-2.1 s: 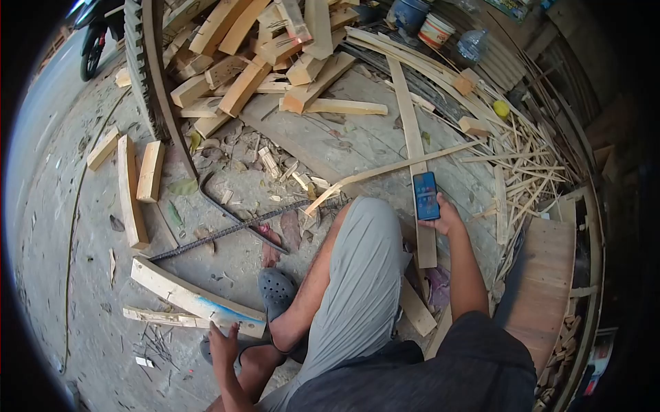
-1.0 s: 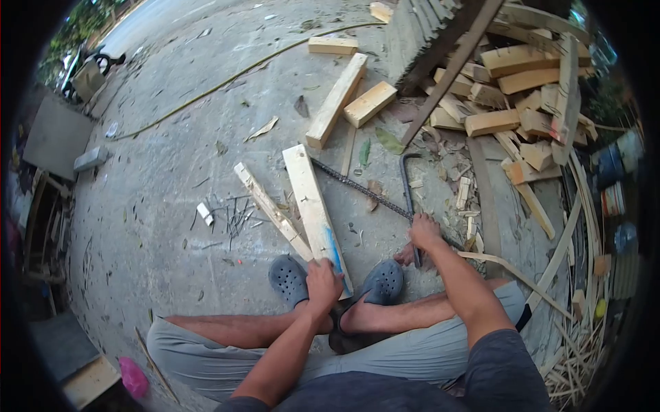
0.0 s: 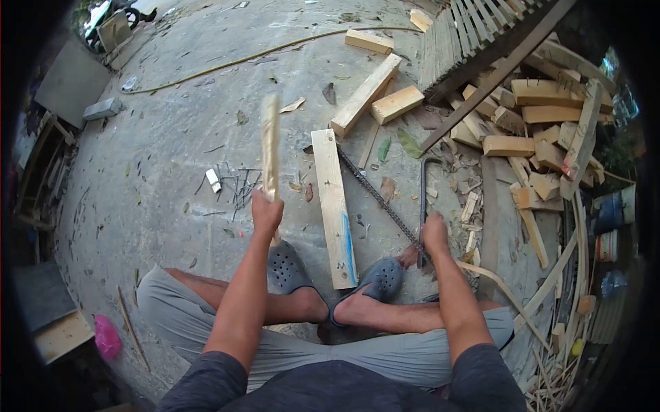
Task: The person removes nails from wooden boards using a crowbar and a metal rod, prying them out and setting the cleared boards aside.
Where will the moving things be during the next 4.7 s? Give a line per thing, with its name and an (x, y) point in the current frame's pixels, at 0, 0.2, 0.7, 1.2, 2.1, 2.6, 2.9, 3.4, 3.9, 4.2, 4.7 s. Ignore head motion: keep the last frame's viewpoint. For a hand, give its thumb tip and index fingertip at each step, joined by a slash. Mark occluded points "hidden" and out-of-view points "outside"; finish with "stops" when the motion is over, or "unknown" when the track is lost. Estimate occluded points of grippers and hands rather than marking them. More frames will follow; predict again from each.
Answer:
thin splintered wooden slat: (271, 170) (334, 188) (320, 209) (319, 206) (304, 220) (303, 218) (308, 219) (312, 212) stops
short hooked crowbar: (423, 209) (423, 209) (452, 177) (409, 246) (339, 152) (286, 176) (316, 144) (304, 147) (288, 218) (317, 235) (338, 253)
left hand: (278, 202)/(272, 198) (299, 213)/(299, 204) (308, 233)/(298, 218) (313, 227)/(300, 217) (307, 229)/(293, 229) (305, 227)/(292, 230) (308, 227)/(294, 228) (314, 219)/(298, 220) (310, 225)/(294, 225) (329, 182)/(325, 164) (332, 183)/(338, 178)
right hand: (423, 220)/(433, 219) (430, 225)/(441, 222) (459, 212)/(466, 207) (469, 267)/(458, 232) (387, 23)/(368, 68) (309, 122)/(311, 157) (327, 45)/(335, 87) (302, 66)/(317, 107) (283, 261)/(313, 263) (328, 290)/(344, 292) (337, 326)/(338, 331)

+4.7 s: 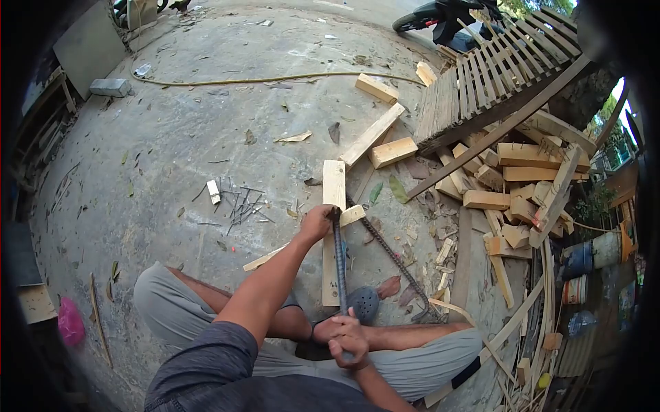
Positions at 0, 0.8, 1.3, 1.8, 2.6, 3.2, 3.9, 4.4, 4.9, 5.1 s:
thin splintered wooden slat: (306, 238) (303, 239) (315, 236) (300, 266) (306, 263) (310, 265) (309, 268) (312, 273) (310, 248) (310, 247)
short hooked crowbar: (341, 276) (406, 292) (396, 285) (417, 315) (368, 230) (367, 320) (360, 307) (354, 317) (363, 285) (363, 284)
left hand: (330, 216)/(336, 212) (289, 205)/(289, 205) (316, 244)/(312, 232) (307, 272)/(302, 262) (313, 268)/(310, 257) (315, 271)/(311, 260) (332, 272)/(339, 252) (328, 274)/(341, 251) (322, 253)/(326, 230) (325, 254)/(329, 230)
right hand: (332, 339)/(333, 344) (443, 287)/(443, 309) (424, 266)/(417, 285) (517, 293)/(473, 311) (398, 149)/(390, 182) (372, 376)/(367, 363) (366, 368)/(379, 343) (362, 380)/(373, 359) (379, 325)/(391, 327) (384, 328)/(395, 328)

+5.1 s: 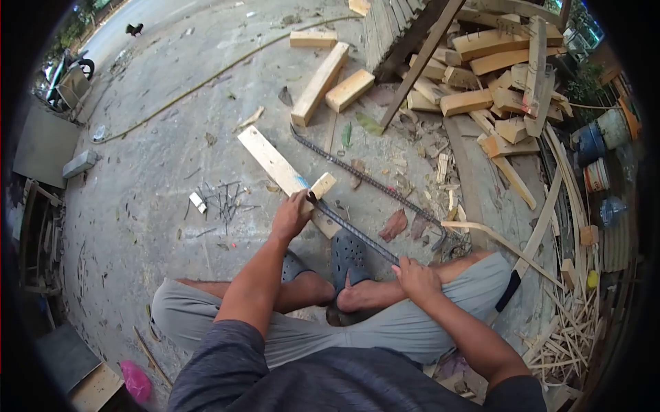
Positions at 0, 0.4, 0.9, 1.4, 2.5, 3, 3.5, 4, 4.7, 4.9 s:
thin splintered wooden slat: (293, 214) (299, 217) (286, 221) (291, 209) (260, 148) (276, 212) (261, 217) (254, 210) (264, 209) (269, 207)
wooden board with blue paint: (291, 181) (291, 181) (291, 181) (291, 181) (283, 167) (309, 230) stops
short hooked crowbar: (356, 232) (369, 232) (376, 218) (402, 238) (415, 241) (412, 248) (376, 211) (273, 145) (265, 132) (237, 136)
left hand: (311, 215)/(306, 191) (310, 210)/(312, 204) (285, 178)/(289, 179) (302, 213)/(301, 207) (271, 129)/(241, 140) (285, 198)/(266, 202) (283, 215)/(269, 219) (278, 196)/(262, 219) (283, 196)/(275, 213) (285, 195)/(278, 213)
right hand: (394, 270)/(406, 267) (404, 264)/(419, 259) (415, 241)/(430, 238) (437, 246)/(448, 244) (423, 235)/(435, 230) (432, 254)/(429, 242) (392, 162)/(392, 174) (265, 59)/(279, 87) (237, 55)/(254, 74) (206, 77)/(219, 98)

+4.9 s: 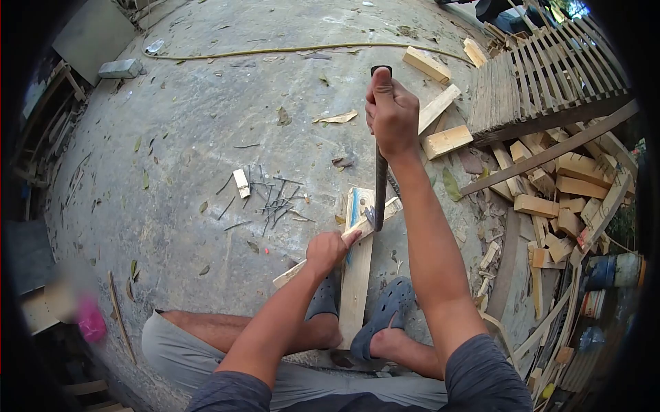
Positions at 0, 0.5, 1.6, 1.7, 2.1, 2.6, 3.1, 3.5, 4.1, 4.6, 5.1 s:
thin splintered wooden slat: (339, 242) (334, 247) (348, 248) (350, 249) (350, 251) (348, 251) (348, 251) (343, 248) (342, 238) (348, 239) (360, 238)
short hooked crowbar: (381, 173) (412, 184) (412, 247) (413, 254) (384, 295) (385, 282) (399, 310) (421, 284) (406, 187) (375, 293) (401, 284)
left hand: (358, 234)/(337, 244) (356, 229)/(340, 244) (361, 237)/(340, 246) (367, 238)/(344, 248) (360, 231)/(353, 229) (370, 227)/(377, 221) (347, 196)/(353, 192) (356, 262)/(344, 241) (353, 248)/(341, 231) (359, 251)/(349, 222) (364, 244)/(365, 219)
right hand: (384, 69)/(372, 103) (462, 89)/(447, 121) (467, 239)/(455, 251) (468, 271)/(456, 278) (381, 393)/(387, 393) (386, 356)/(403, 332) (422, 375)/(424, 351) (479, 271)/(466, 295) (454, 87)/(458, 133) (358, 384)/(368, 382) (432, 359)/(436, 353)

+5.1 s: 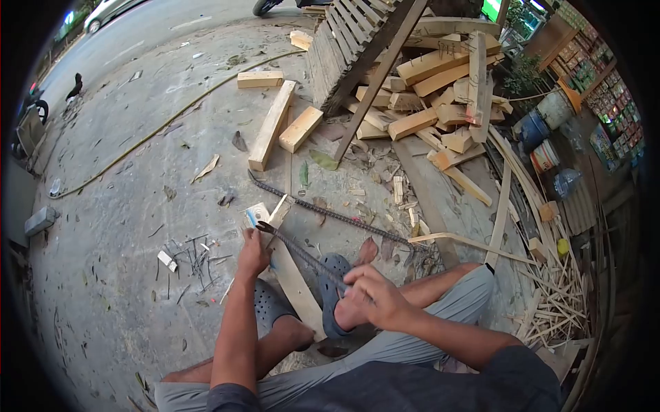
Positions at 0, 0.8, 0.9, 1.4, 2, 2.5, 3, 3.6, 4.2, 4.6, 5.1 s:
thin splintered wooden slat: (259, 245) (259, 250) (259, 249) (306, 262) (306, 262) (306, 262) (308, 264) (335, 227) (328, 227) stops
wooden board with blue paint: (286, 271) (286, 271) (286, 271) (286, 271) (286, 271) (286, 271) (285, 270) (244, 168) (233, 112) stops
short hooked crowbar: (308, 259) (299, 249) (301, 253) (298, 281) (359, 239) (360, 251) stops
nail-studded board with red end: (476, 78) (476, 78) (476, 78) (476, 78) (476, 78) (476, 78) (476, 78) (476, 78) (483, 75) (422, 143) (280, 261)
left hand: (271, 248)/(259, 230) (273, 251)/(259, 242) (267, 246)/(256, 238) (262, 239)/(267, 232) (277, 133)/(278, 130) (251, 272)/(235, 276) (307, 279)/(269, 274) (278, 168)/(255, 159) (289, 207)/(287, 198) (355, 202)/(344, 194) (285, 261)/(272, 266)
right hand: (351, 297)/(353, 290) (332, 267)/(339, 267) (331, 274)/(342, 274) (337, 325)/(343, 321) (397, 250)/(401, 248) (306, 276)/(315, 263) (311, 271)/(313, 266) (346, 232)/(355, 225) (478, 97)/(483, 104) (407, 185)/(394, 172) (342, 254)/(352, 245)

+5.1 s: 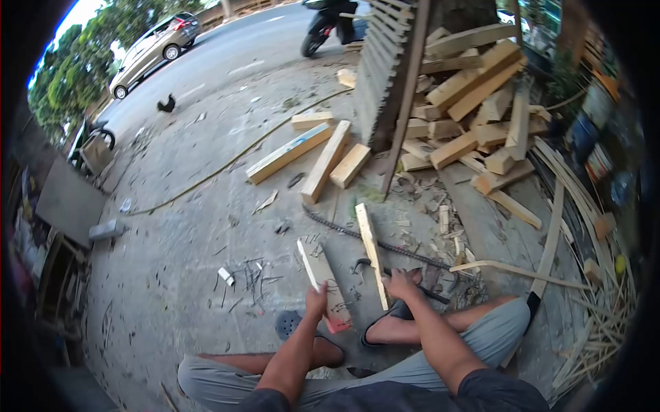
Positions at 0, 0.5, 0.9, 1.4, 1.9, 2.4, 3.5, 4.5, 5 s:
thin splintered wooden slat: (372, 256) (367, 249) (390, 204) stops
short hooked crowbar: (405, 280) (405, 280) (395, 276) (395, 276) (397, 276) (412, 266) (321, 216) (330, 287) (319, 261)
long plain wooden board: (326, 161) (326, 161) (328, 159) (311, 212) (325, 270) (327, 268) (318, 268) stops
left hand: (328, 284)/(317, 288) (304, 212)/(294, 205) (321, 193)/(303, 185) (272, 253)/(272, 245) (286, 300)/(284, 301) (303, 273)/(292, 283) (305, 278)/(301, 271) (314, 255)/(318, 243) (296, 250)/(302, 248)
right hand: (379, 281)/(392, 273) (371, 281)/(380, 273) (395, 285)/(408, 274) (420, 284)/(425, 280) (432, 295)/(433, 292) (443, 274)/(443, 267) (317, 135)/(321, 162) (341, 342)/(353, 342) (346, 266)/(363, 272)

